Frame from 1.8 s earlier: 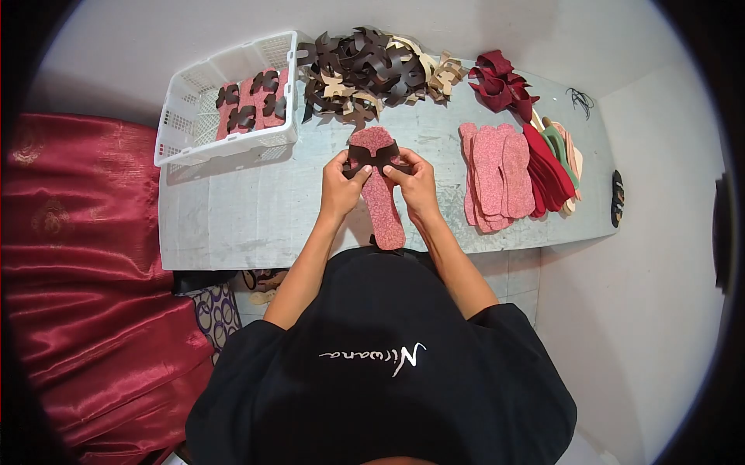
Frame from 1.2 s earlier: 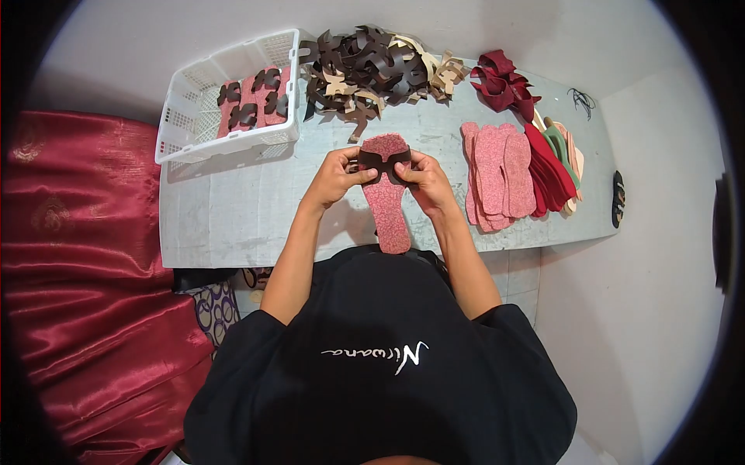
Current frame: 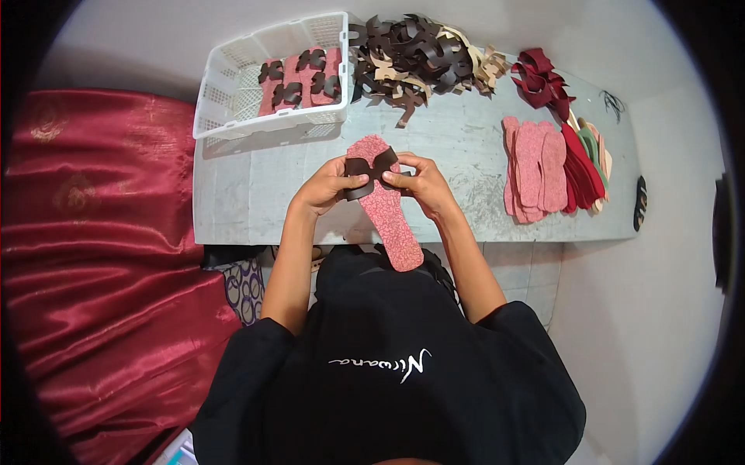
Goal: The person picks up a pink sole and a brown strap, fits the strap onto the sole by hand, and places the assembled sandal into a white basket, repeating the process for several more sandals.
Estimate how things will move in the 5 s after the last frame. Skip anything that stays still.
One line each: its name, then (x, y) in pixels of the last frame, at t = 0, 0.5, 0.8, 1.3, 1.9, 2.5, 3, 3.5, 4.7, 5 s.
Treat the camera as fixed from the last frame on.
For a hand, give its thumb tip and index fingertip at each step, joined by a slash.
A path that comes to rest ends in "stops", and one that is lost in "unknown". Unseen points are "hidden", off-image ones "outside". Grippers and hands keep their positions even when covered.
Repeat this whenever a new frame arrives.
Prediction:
pink sole: (382, 203) (326, 200) (292, 190) (261, 150) (267, 133) (286, 121) (275, 103) (243, 105) (258, 94) (252, 91)
dark brown H-shaped strap: (374, 173) (309, 167) (274, 160) (233, 141) (240, 132) (256, 123) (248, 129) (231, 138) (254, 108) (247, 103)
left hand: (368, 179)/(374, 165) (303, 171)/(310, 158) (265, 165)/(269, 147) (232, 145)/(230, 141) (233, 138)/(229, 140) (251, 127)/(249, 123) (208, 132)/(230, 118) (215, 133)/(222, 124) (252, 109)/(247, 116) (249, 108)/(233, 105)
right hand: (384, 177)/(382, 163) (315, 162)/(318, 153) (284, 155)/(284, 150) (232, 177)/(240, 166) (243, 149)/(244, 151) (250, 133)/(260, 132) (242, 134)/(247, 122) (235, 136)/(241, 134) (256, 105)/(256, 108) (241, 108)/(242, 112)

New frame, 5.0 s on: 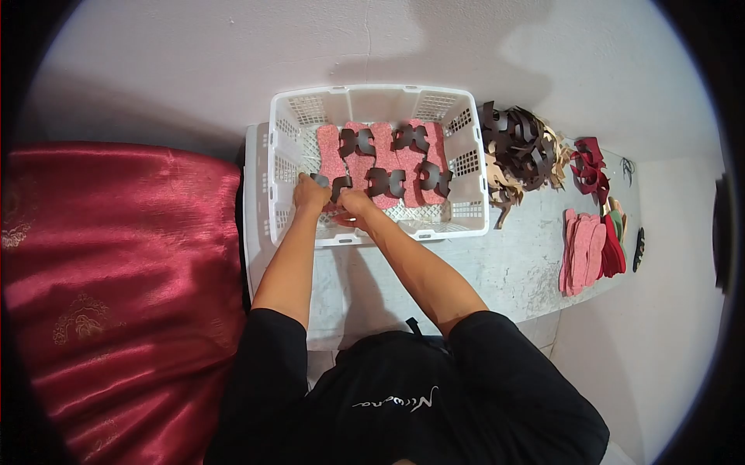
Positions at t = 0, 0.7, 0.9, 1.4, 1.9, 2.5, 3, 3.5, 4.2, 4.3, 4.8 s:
pink sole: (581, 252) (581, 252) (581, 252) (581, 252) (581, 252) (581, 251) (541, 272) (507, 261) (511, 264) stops
left hand: (329, 189)/(300, 179) (328, 194)/(311, 178) (366, 255)/(350, 234) (504, 309)/(506, 298) (577, 288)/(579, 280) (583, 243)/(576, 223) (528, 271)/(517, 259) (487, 270)/(476, 256) (493, 288)/(503, 270) (492, 288)/(501, 271) (497, 280)/(502, 270)
right hand: (334, 200)/(333, 203) (352, 225)/(356, 199) (390, 276)/(398, 242) (500, 313)/(506, 297) (578, 296)/(579, 286) (578, 282)/(589, 262) (562, 285)/(563, 269) (534, 269)/(535, 257) (520, 286)/(519, 267) (530, 284)/(527, 266) (537, 274)/(533, 269)

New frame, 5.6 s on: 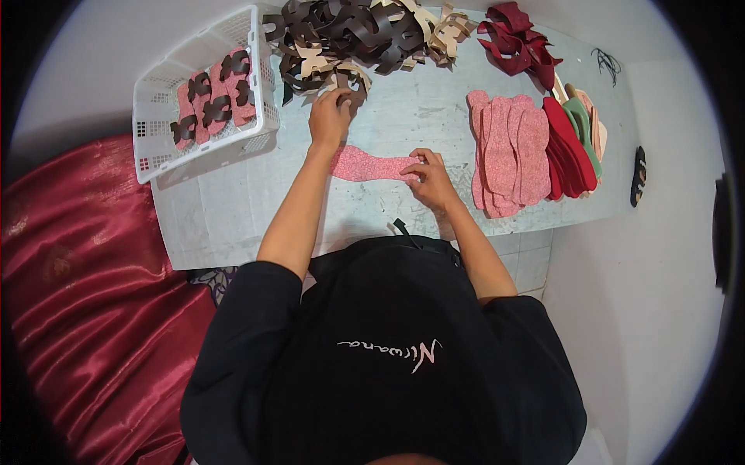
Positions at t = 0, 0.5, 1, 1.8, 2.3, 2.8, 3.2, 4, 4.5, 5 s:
pink sole: (376, 166) (366, 170) (366, 170) (367, 168) (390, 182) (384, 194) (381, 187) (401, 206) (387, 205) (393, 204)
dark brown H-shaped strap: (346, 92) (347, 161) (364, 187) (350, 160) (373, 175) (381, 178) (381, 177) (393, 166) (391, 170) (401, 157)
left hand: (347, 106)/(345, 89) (334, 168)/(342, 166) (327, 180)/(364, 195) (325, 182)/(312, 165) (359, 185)/(352, 178) (321, 176)/(356, 177) (342, 178)/(367, 172) (300, 207)/(374, 174) (380, 179)/(387, 167) (339, 181)/(382, 163)
right hand: (410, 183)/(405, 174) (371, 165)/(373, 147) (392, 159)/(397, 143) (386, 164)/(387, 147) (381, 175)/(374, 158) (393, 179)/(403, 170) (373, 186)/(389, 199) (410, 164)/(429, 141) (407, 180)/(424, 166) (417, 173)/(421, 168)

